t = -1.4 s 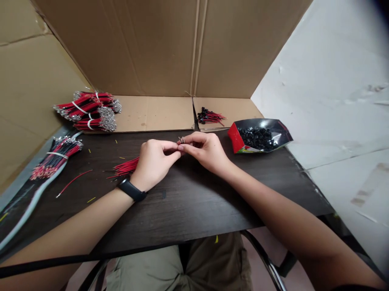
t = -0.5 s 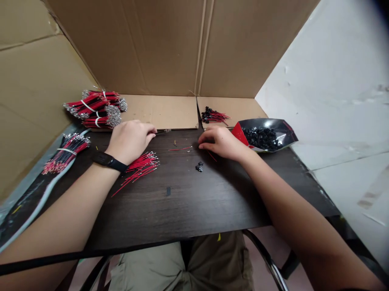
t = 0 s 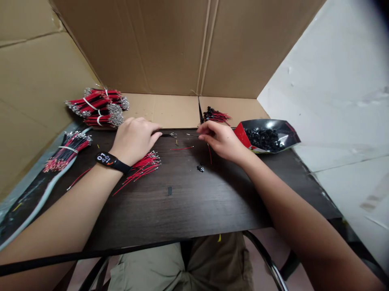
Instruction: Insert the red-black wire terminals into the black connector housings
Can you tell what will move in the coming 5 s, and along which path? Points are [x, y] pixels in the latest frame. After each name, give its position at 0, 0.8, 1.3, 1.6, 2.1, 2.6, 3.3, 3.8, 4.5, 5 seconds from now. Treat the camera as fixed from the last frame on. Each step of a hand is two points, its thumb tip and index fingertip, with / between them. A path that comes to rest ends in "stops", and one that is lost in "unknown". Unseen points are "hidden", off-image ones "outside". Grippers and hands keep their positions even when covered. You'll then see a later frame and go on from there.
loose bunch of red wires: [143, 166] [143, 166] [143, 166] [143, 166] [147, 162] [161, 153] [185, 136] [188, 138] [179, 148] [172, 133]
single red wire: [210, 153] [210, 154] hidden hidden hidden hidden [211, 155] [211, 154] [221, 148] [199, 144]
left hand: [162, 132]/[163, 131] [164, 124]/[167, 121] [164, 130]/[164, 131] [147, 158]/[143, 145] [139, 166]/[138, 168] unknown
right hand: [200, 136]/[200, 137] [197, 131]/[199, 133] [193, 146]/[191, 147] [197, 146]/[196, 150] [196, 146]/[194, 147] [198, 140]/[196, 145] [194, 136]/[191, 130] [195, 135]/[199, 130] [211, 138]/[214, 144] [197, 128]/[198, 126]

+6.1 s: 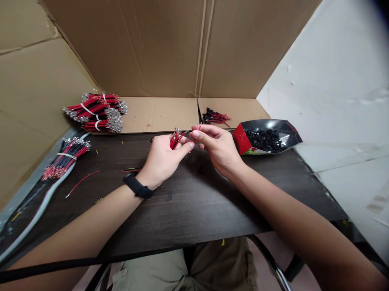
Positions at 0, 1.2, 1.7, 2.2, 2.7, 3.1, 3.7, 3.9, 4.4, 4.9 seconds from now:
loose bunch of red wires: [175, 141] [175, 139] [140, 105] [126, 107] [107, 109] stops
single red wire: [198, 129] [210, 139] stops
single red wire: [191, 132] [210, 140] stops
left hand: [195, 143]/[191, 148] [175, 144]/[174, 144] [146, 108]/[145, 113] unknown
right hand: [193, 131]/[193, 128] [220, 155]/[218, 159] [219, 154]/[218, 155] [183, 125]/[177, 126] [181, 134]/[175, 137] [192, 140]/[186, 140] [180, 142]/[175, 148] [182, 140]/[175, 145] [178, 145]/[180, 151] [166, 115]/[163, 116]

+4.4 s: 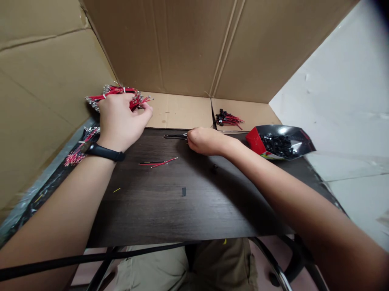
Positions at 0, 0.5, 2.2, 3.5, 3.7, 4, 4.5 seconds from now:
loose bunch of red wires: [136, 102] [133, 101] [136, 104] [165, 131] [164, 131] [167, 128] [196, 139]
left hand: [145, 107]/[137, 116] [144, 106]/[139, 115] [156, 114]/[147, 116] [170, 124]/[173, 123] [169, 124]/[172, 122] [175, 122]/[177, 122] [204, 144]/[201, 153]
right hand: [192, 143]/[193, 149] [183, 113]/[181, 113] [177, 106]/[174, 98] [179, 104]/[179, 98] unknown

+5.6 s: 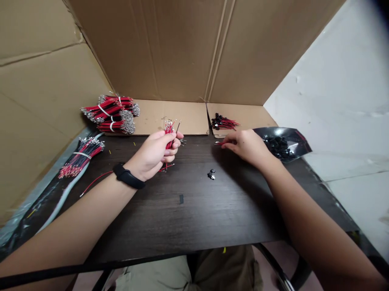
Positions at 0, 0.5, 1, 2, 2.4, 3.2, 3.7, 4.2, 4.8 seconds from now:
loose bunch of red wires: [169, 137] [186, 147] [149, 128] [147, 130] [165, 140] [164, 141] [150, 135] [152, 135] [155, 139]
single black wire: [177, 129] [199, 139] [203, 135] hidden hidden hidden hidden hidden hidden
single red wire: hidden hidden hidden hidden hidden [185, 146] [208, 128] [223, 145] hidden
left hand: [177, 136]/[181, 138] [197, 147]/[199, 153] [157, 126]/[160, 127] [152, 124]/[153, 123] [171, 132]/[167, 131] [164, 135]/[164, 133] [156, 131]/[154, 130] [159, 131]/[156, 130] [159, 131]/[159, 133]
right hand: [224, 145]/[223, 147] [206, 141]/[203, 142] [201, 134]/[206, 133] [183, 143]/[178, 146] [179, 145]/[181, 144] [186, 145]/[188, 148] [218, 130]/[217, 132] [229, 143]/[229, 146] [185, 160]/[181, 159]

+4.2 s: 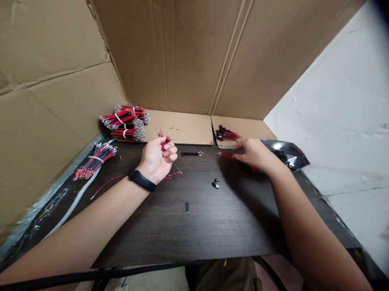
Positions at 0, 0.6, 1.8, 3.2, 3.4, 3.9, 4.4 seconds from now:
loose bunch of red wires: [164, 143] [166, 146] [173, 145] [190, 149] stops
left hand: [170, 140]/[169, 139] [170, 140]/[171, 141] [178, 140]/[180, 144] [200, 151]/[200, 151] [201, 152]/[203, 151] [205, 152]/[205, 149] [202, 151]/[205, 146]
right hand: [234, 153]/[233, 156] [194, 167]/[190, 166] [191, 149]/[187, 151] [200, 148]/[201, 145] [200, 147]/[204, 144] [200, 147]/[198, 154] [203, 144]/[201, 148]

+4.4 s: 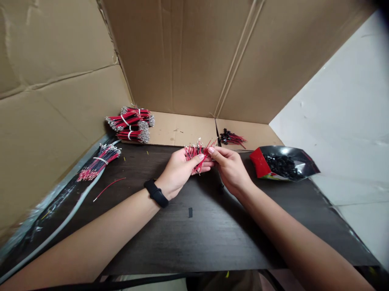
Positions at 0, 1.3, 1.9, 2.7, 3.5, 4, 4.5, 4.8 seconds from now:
loose bunch of red wires: [194, 154] [182, 149] [187, 152] [202, 155] stops
few red wires: [207, 153] [230, 157] [231, 160] hidden hidden hidden hidden hidden
left hand: [206, 155]/[210, 151] [188, 148]/[185, 152] [192, 155]/[193, 153] [211, 157]/[210, 166] [210, 157]/[210, 166] [208, 155]/[212, 162] [211, 157]/[216, 160] [210, 158]/[216, 161]
right hand: [208, 149]/[205, 153] [235, 159]/[228, 161] [224, 152]/[220, 154] [208, 153]/[209, 156] [208, 153]/[207, 155] [214, 148]/[213, 154] [208, 154]/[208, 156] [212, 150]/[212, 156]

